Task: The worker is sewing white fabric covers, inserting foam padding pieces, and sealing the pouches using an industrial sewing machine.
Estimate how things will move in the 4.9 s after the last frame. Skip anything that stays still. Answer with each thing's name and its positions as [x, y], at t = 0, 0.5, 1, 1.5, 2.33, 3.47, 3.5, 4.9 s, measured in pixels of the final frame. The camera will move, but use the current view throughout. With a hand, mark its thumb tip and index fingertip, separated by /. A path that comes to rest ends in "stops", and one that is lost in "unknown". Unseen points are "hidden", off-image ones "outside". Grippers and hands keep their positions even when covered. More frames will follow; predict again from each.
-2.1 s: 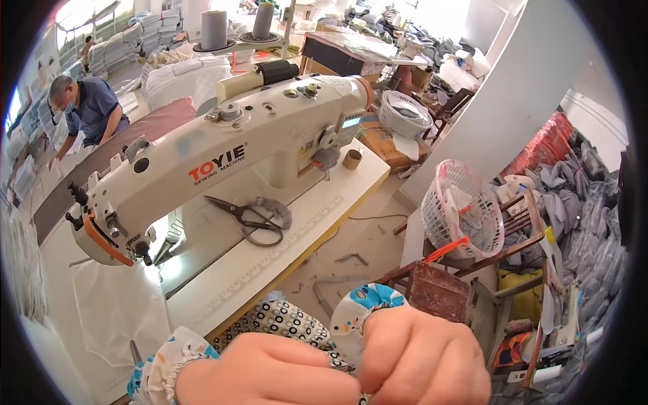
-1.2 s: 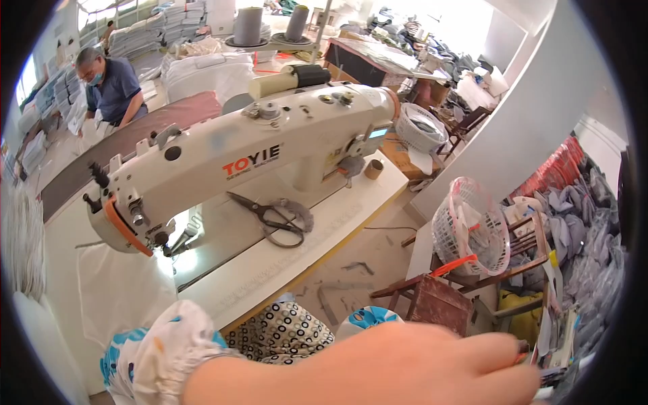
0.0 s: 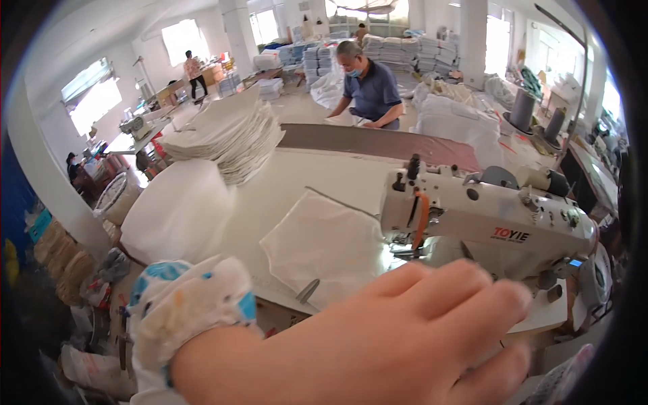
left hand: [480, 404]/[483, 381] [458, 282]/[463, 251] [464, 373]/[476, 352] [403, 393]/[423, 378] outside [230, 308]/[209, 304] [257, 296]/[241, 288] [364, 278]/[375, 266]
right hand: outside outside [379, 399]/[372, 392] [378, 403]/[369, 396] outside [393, 359]/[395, 368] [393, 353]/[395, 357] [353, 323]/[358, 311]

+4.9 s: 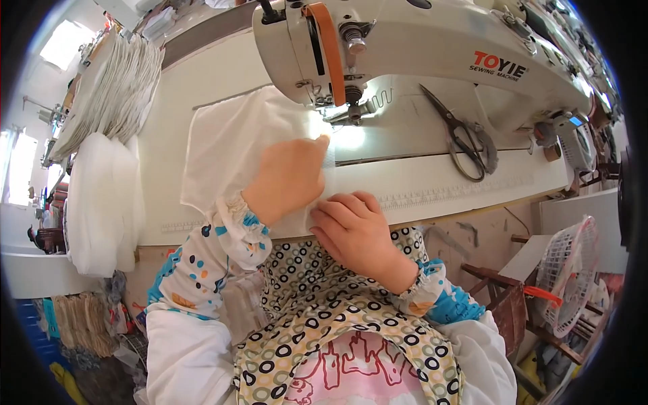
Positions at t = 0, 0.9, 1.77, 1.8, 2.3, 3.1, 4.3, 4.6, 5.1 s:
white fabric cover with grey trim: [248, 150] [255, 134] [252, 129] [251, 130] [248, 124] [249, 90] [233, 92] [245, 91] [219, 89]
left hand: [308, 166]/[317, 145] [310, 167]/[326, 151] [311, 176]/[320, 167] [311, 176]/[320, 168] [310, 176]/[321, 169] [308, 131]/[317, 127] [282, 99]/[283, 90] [254, 43]/[250, 40] [211, 92]/[207, 90]
right hand: [317, 230]/[315, 214] [348, 197]/[335, 178] [359, 183]/[339, 166] [359, 181]/[340, 164] [354, 175]/[330, 163] [377, 126]/[383, 114] [297, 160]/[291, 150] [254, 161]/[241, 142] [254, 169]/[241, 147]

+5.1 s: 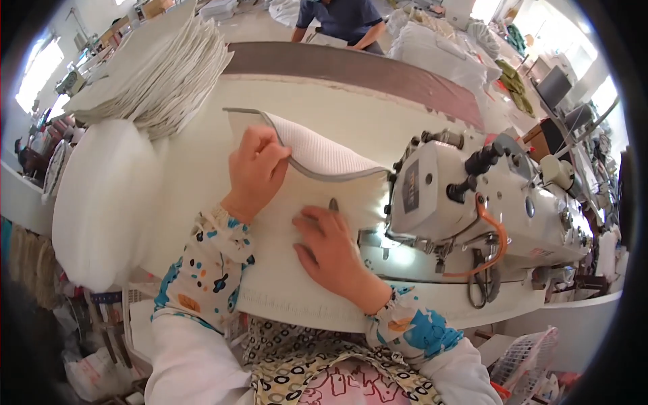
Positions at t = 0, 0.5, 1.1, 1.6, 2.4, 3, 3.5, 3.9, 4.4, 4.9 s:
white fabric cover with grey trim: [312, 170] [309, 185] [346, 170] stops
thin white padding sheet: hidden hidden [85, 190] [87, 190] [93, 178] [89, 193] [206, 231] [242, 305] [343, 355] [344, 357]
white fabric cover with grey loop: hidden hidden hidden hidden hidden hidden [96, 67] [117, 73] [319, 306] [329, 339]
left hand: [284, 149]/[285, 150] [277, 181]/[271, 192] [102, 216]/[86, 210] [89, 220]/[82, 221] [96, 189]/[91, 186] [78, 214]/[84, 218] [237, 265]/[233, 260] [120, 72]/[112, 64] [301, 362]/[295, 350] [356, 256]/[350, 249]
right hand: [300, 249]/[295, 223] [302, 246]/[295, 222] [313, 225]/[314, 199] [318, 234]/[315, 215] [312, 243]/[309, 224] [327, 226]/[326, 220] [298, 268]/[289, 247] [315, 316]/[321, 288] [341, 329]/[339, 309] [342, 326]/[343, 307]

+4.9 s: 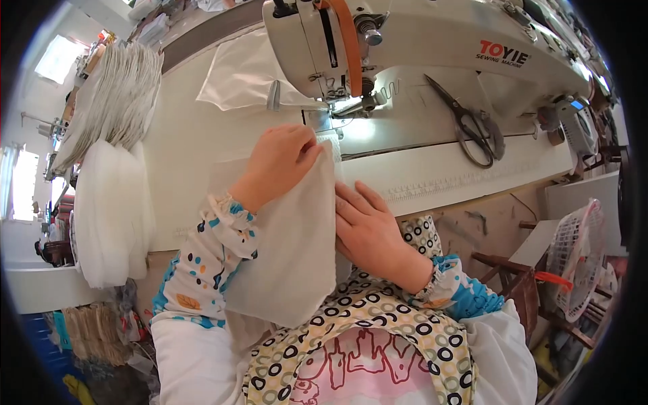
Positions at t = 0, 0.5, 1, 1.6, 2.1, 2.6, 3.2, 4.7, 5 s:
thin white padding sheet: [342, 263] [344, 260] [344, 257] [358, 249] [361, 245] hidden hidden hidden hidden
white fabric cover with grey loop: [289, 231] [292, 228] [294, 222] [302, 205] [301, 199] [298, 198] [298, 197] [277, 131] [273, 122]
left hand: [319, 151]/[310, 147] [321, 145]/[310, 142] [319, 141]/[308, 139] [321, 122]/[316, 120] [319, 117]/[314, 120] [331, 146]/[326, 122] [332, 147]/[324, 121] [326, 170]/[341, 146] [323, 167]/[336, 143]
right hand: [335, 231]/[324, 207] [329, 180]/[330, 149] [336, 181]/[335, 147] [344, 161]/[337, 126] [343, 153]/[337, 127] [358, 121]/[365, 103] [380, 104]/[380, 98] [360, 201]/[343, 190] [358, 182]/[340, 170]

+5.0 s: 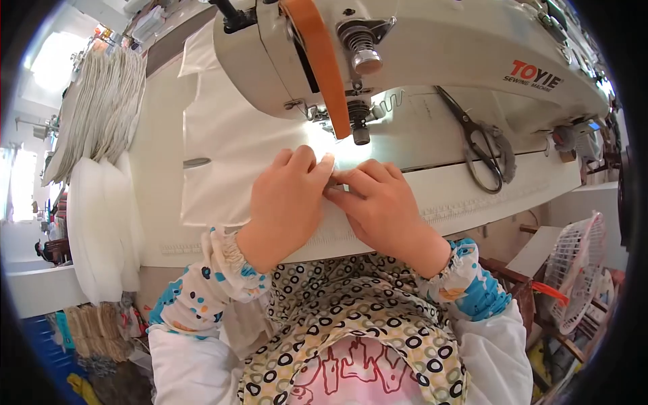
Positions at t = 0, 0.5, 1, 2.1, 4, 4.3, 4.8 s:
white fabric cover with grey loop: [248, 152] [247, 143] [240, 140] [243, 125] [241, 163] [240, 163] [241, 153]
left hand: [313, 187]/[327, 161] [302, 191]/[328, 171] [295, 186]/[319, 164] [276, 176]/[302, 166] [315, 179]/[326, 154] [318, 174]/[326, 155] [319, 188]/[333, 167]
right hand: [351, 203]/[332, 191] [354, 190]/[334, 180] [360, 168]/[330, 160] [360, 163]/[328, 148] [340, 212]/[334, 196] [346, 219]/[337, 206] [355, 216]/[339, 202]

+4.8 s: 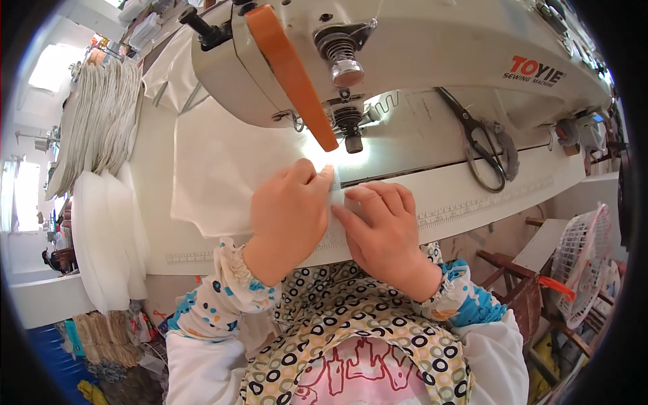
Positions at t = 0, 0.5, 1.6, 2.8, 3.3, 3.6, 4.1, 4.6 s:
white fabric cover with grey loop: [238, 162] [235, 151] [230, 135] [223, 112] [212, 100] stops
thin white padding sheet: hidden hidden hidden hidden [86, 227] [89, 237] [72, 260] [71, 267]
left hand: [318, 194]/[331, 172] [307, 197]/[315, 185] [307, 180]/[315, 171] [300, 138]/[305, 133] [101, 237]/[82, 236] [95, 253]/[92, 256] [40, 261]/[43, 261] [82, 252]/[84, 257]
right hand: [356, 221]/[339, 208] [359, 208]/[335, 200] [358, 178]/[334, 172] [400, 123]/[403, 114] [283, 151]/[273, 126] [280, 148]/[271, 124] [296, 171]/[291, 169] [300, 168]/[297, 167]

